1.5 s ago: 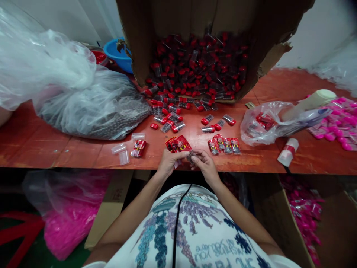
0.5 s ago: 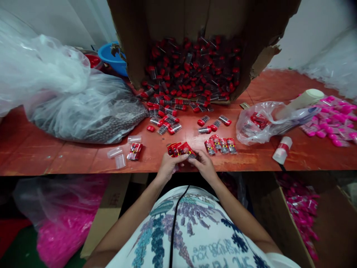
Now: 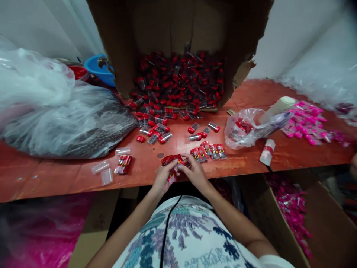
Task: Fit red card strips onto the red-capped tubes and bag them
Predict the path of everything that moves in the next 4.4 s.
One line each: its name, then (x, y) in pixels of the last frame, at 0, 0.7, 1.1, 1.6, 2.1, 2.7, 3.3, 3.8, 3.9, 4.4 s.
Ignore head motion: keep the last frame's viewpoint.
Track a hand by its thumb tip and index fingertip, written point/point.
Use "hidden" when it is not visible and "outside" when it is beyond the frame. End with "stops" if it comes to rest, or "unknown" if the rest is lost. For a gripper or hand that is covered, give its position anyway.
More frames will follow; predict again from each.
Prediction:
stack of red printed card sleeves: (170, 162) (161, 162) (156, 162) (156, 160) (157, 158) (159, 158) (163, 155) (165, 156) (166, 157) (170, 159)
red-capped tube: (195, 138) (185, 138) (177, 156) (176, 162) (175, 162) (178, 162) (181, 162) (182, 163) (183, 162) (180, 160)
left hand: (178, 161)/(178, 160) (167, 154)/(165, 156) (162, 153)/(161, 154) (165, 154)/(163, 155) (174, 161)/(168, 156) (175, 163)/(168, 150) (178, 162)/(173, 152) (179, 162)/(175, 159) (180, 163)/(176, 159) (184, 165)/(181, 161)
right hand: (182, 165)/(182, 155) (181, 144)/(185, 141) (178, 161)/(177, 149) (177, 167)/(175, 154) (177, 168)/(174, 156) (179, 167)/(178, 158) (179, 167)/(182, 156) (180, 168)/(183, 157) (179, 168)/(183, 156) (183, 170)/(181, 156)

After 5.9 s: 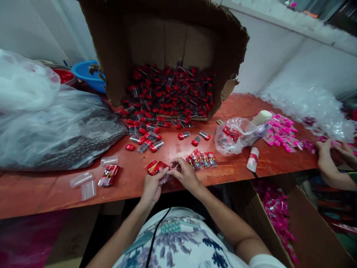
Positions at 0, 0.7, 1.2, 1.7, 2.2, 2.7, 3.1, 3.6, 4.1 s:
stack of red printed card sleeves: (157, 169) (151, 170) (149, 170) (151, 169) (149, 170) (148, 169) (149, 166) (150, 165) (158, 166)
red-capped tube: (196, 141) (194, 142) (177, 154) (169, 165) (169, 169) (168, 167) (168, 168) (171, 170) (173, 173)
left hand: (169, 169)/(166, 167) (159, 168)/(156, 167) (153, 164)/(152, 163) (155, 163)/(155, 163) (154, 163)/(153, 164) (159, 165)/(157, 164) (165, 168)/(160, 165) (166, 172)/(161, 165) (173, 173)/(169, 169)
right hand: (171, 168)/(171, 164) (193, 145)/(187, 142) (177, 156)/(175, 149) (167, 168)/(165, 160) (166, 172)/(164, 162) (166, 171)/(168, 164) (167, 172)/(166, 165) (170, 176)/(168, 164) (171, 178)/(172, 165)

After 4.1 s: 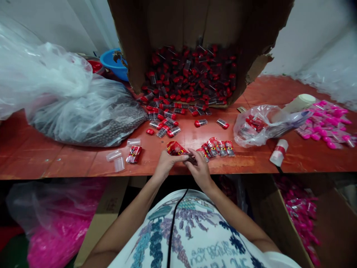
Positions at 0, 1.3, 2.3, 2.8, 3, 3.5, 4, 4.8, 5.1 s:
stack of red printed card sleeves: (175, 149) (175, 148) (180, 153) (177, 150) (175, 149) (167, 149) (167, 151) (171, 151) (172, 150)
red-capped tube: (189, 156) (192, 154) (207, 150) hidden hidden hidden hidden hidden hidden
red-capped tube: (223, 124) (223, 124) (223, 124) (223, 124) (223, 124) (217, 123) (218, 127) (191, 156) (190, 154)
left hand: (189, 157)/(185, 152) (190, 155)/(185, 147) (190, 155)/(188, 153) (186, 151)/(183, 146) (183, 147)/(181, 144) (173, 144)/(171, 142) (172, 145)/(170, 145) (178, 145)/(175, 145) (181, 145)/(178, 145)
right hand: (187, 161)/(188, 149) (192, 164)/(192, 152) (207, 156)/(210, 146) (192, 151)/(186, 144) (191, 148)/(183, 140) (219, 125)/(212, 121) (217, 130)/(215, 124) (190, 159)/(189, 147) (190, 157)/(188, 147)

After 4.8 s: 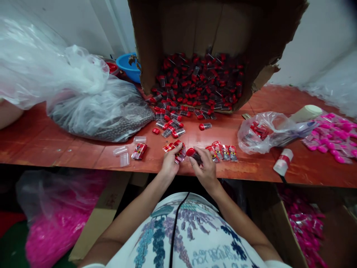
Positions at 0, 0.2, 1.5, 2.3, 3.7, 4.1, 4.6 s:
stack of red printed card sleeves: (175, 150) (176, 149) (176, 149) (177, 151) (186, 151) (186, 149) (186, 148)
red-capped tube: (194, 156) (194, 154) (196, 154) (197, 155) (211, 152) (211, 152) (208, 155)
left hand: (182, 145)/(180, 144) (185, 145)/(182, 145) (187, 147)/(183, 146) (187, 149)/(184, 148) (194, 147)/(192, 147) (195, 147)/(192, 148) (197, 149)/(194, 149)
right hand: (193, 158)/(193, 147) (193, 157)/(192, 147) (195, 156)/(196, 147) (195, 158)/(196, 149) (207, 155)/(210, 148) (207, 154)/(207, 149) (201, 158)/(203, 153)

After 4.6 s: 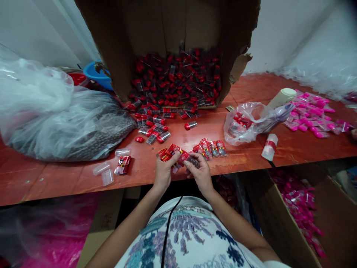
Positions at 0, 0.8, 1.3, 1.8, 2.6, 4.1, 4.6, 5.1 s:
stack of red printed card sleeves: (168, 154) (164, 154) (166, 156) (172, 160) (164, 160) (147, 160) (148, 159) (150, 157)
red-capped tube: (190, 159) (185, 160) (182, 159) (192, 156) (192, 156) hidden hidden hidden
red-capped tube: (164, 137) (164, 137) (164, 137) (164, 137) (164, 137) (169, 160) stops
left hand: (180, 154)/(178, 153) (179, 158)/(174, 153) (181, 160)/(178, 157) (185, 164)/(182, 160) (173, 159)/(169, 153) (154, 153)/(151, 153) (157, 154)/(155, 154) (164, 158)/(156, 147)
right hand: (186, 162)/(188, 155) (185, 166)/(184, 155) (185, 164)/(184, 153) (185, 168)/(183, 159) (177, 161)/(173, 154) (171, 162)/(167, 158) (171, 160)/(169, 156) (173, 163)/(173, 156)

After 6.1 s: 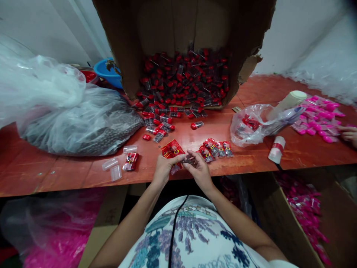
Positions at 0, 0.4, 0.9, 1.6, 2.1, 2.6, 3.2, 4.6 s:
stack of red printed card sleeves: (171, 150) (173, 153) (172, 156) (188, 156) (225, 168) (251, 186) (212, 162) (168, 156)
bunch of packaged red tubes: (215, 150) (215, 150) (215, 150) (209, 151) (239, 164) (264, 201) hidden hidden
left hand: (184, 156)/(180, 153) (187, 159)/(182, 154) (187, 160)/(183, 155) (201, 162)/(191, 148) (234, 179)/(230, 166) (263, 199)/(257, 184) (221, 163)/(222, 159) (177, 159)/(175, 155)
right hand: (186, 164)/(187, 151) (186, 163)/(187, 152) (186, 165)/(185, 152) (214, 145)/(220, 134) (232, 162)/(236, 151) (270, 198)/(265, 196) (217, 171)/(220, 162) (183, 158)/(181, 149)

